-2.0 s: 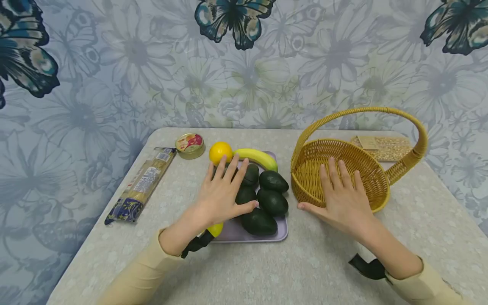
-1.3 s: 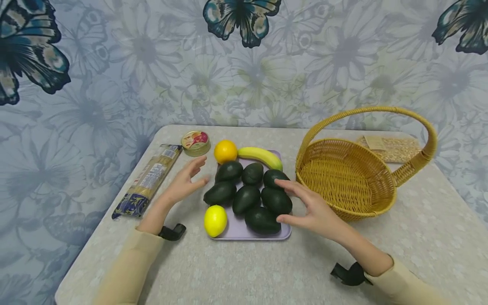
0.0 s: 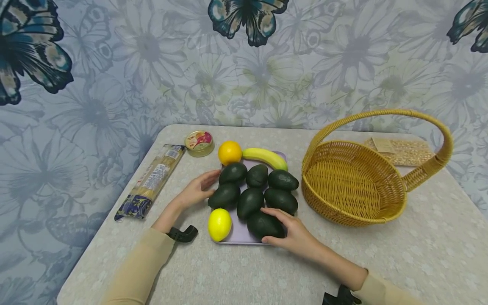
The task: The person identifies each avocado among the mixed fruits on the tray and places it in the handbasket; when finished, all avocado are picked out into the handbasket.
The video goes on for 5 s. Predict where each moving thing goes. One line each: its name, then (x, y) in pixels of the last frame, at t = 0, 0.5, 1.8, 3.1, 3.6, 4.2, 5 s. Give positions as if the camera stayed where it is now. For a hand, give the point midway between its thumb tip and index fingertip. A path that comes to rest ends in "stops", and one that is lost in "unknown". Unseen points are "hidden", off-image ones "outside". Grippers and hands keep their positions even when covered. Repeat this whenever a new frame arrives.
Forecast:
dark green avocado: (265, 225) (266, 228) (338, 182) (332, 193) (332, 193) (340, 189) (340, 189)
right hand: (256, 224) (255, 225) (332, 180) (319, 192) (321, 189) (310, 181) (274, 200)

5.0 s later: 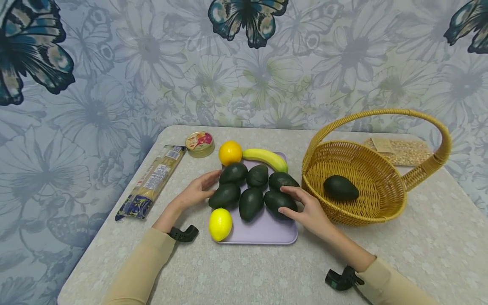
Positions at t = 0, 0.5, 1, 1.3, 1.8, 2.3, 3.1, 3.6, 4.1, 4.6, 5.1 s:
dark green avocado: (280, 203) (280, 206) (279, 206) (291, 197) (326, 178) (327, 181) (326, 184) (325, 186) (325, 189) (327, 189) (330, 186)
right hand: (274, 199) (271, 205) (271, 205) (284, 196) (318, 176) (318, 179) (316, 182) (314, 183) (315, 187) (316, 185) (308, 170)

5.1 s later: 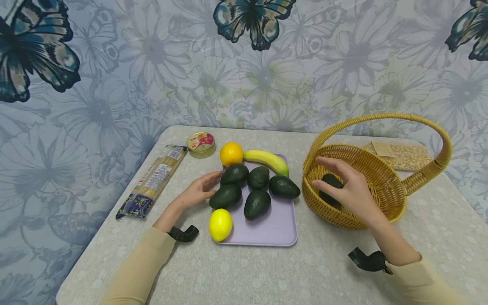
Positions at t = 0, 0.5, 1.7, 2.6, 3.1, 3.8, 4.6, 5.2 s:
dark green avocado: (284, 187) (284, 187) (281, 186) (288, 187) (337, 191) (344, 197) (329, 191) (329, 193)
right hand: (309, 172) (273, 181) (272, 183) (277, 186) (325, 188) (332, 195) (317, 189) (317, 187)

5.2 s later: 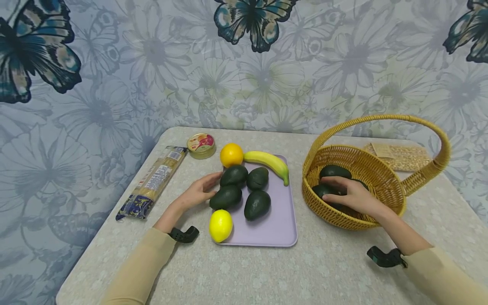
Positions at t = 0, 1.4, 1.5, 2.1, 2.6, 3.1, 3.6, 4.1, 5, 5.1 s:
dark green avocado: (257, 205) (256, 206) (256, 207) (257, 211) (257, 210) (279, 198) (335, 184) (355, 196) (346, 208) (347, 208)
right hand: (317, 187) (249, 195) (248, 198) (249, 204) (249, 204) (274, 193) (331, 179) (350, 191) (350, 203) (350, 203)

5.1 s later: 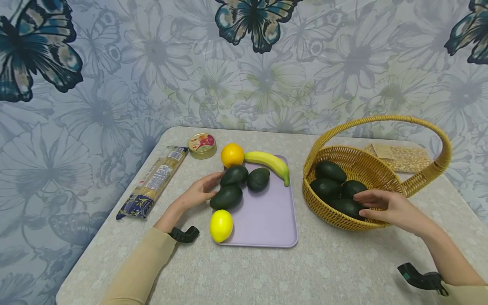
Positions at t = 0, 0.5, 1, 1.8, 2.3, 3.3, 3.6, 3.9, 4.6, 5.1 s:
dark green avocado: (258, 179) (258, 179) (258, 179) (258, 180) (258, 180) (259, 181) (259, 182) (257, 181) (296, 180) (336, 184)
right hand: (350, 204) (348, 184) (294, 167) (255, 171) (252, 173) (249, 178) (249, 178) (247, 177) (285, 175) (326, 179)

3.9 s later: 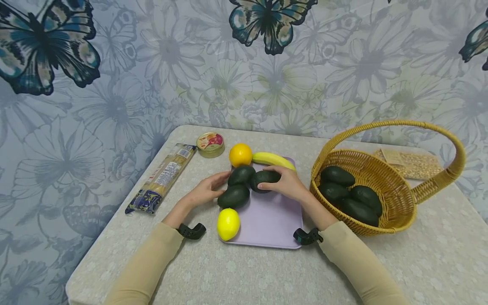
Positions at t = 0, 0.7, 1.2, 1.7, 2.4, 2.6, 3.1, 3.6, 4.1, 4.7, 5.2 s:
dark green avocado: (265, 181) (306, 181) (345, 187) (342, 190) (344, 193) stops
right hand: (255, 177) (295, 176) (334, 181) (331, 185) (334, 188) (334, 189) (336, 186) (306, 168) (255, 159) (243, 165) (243, 168)

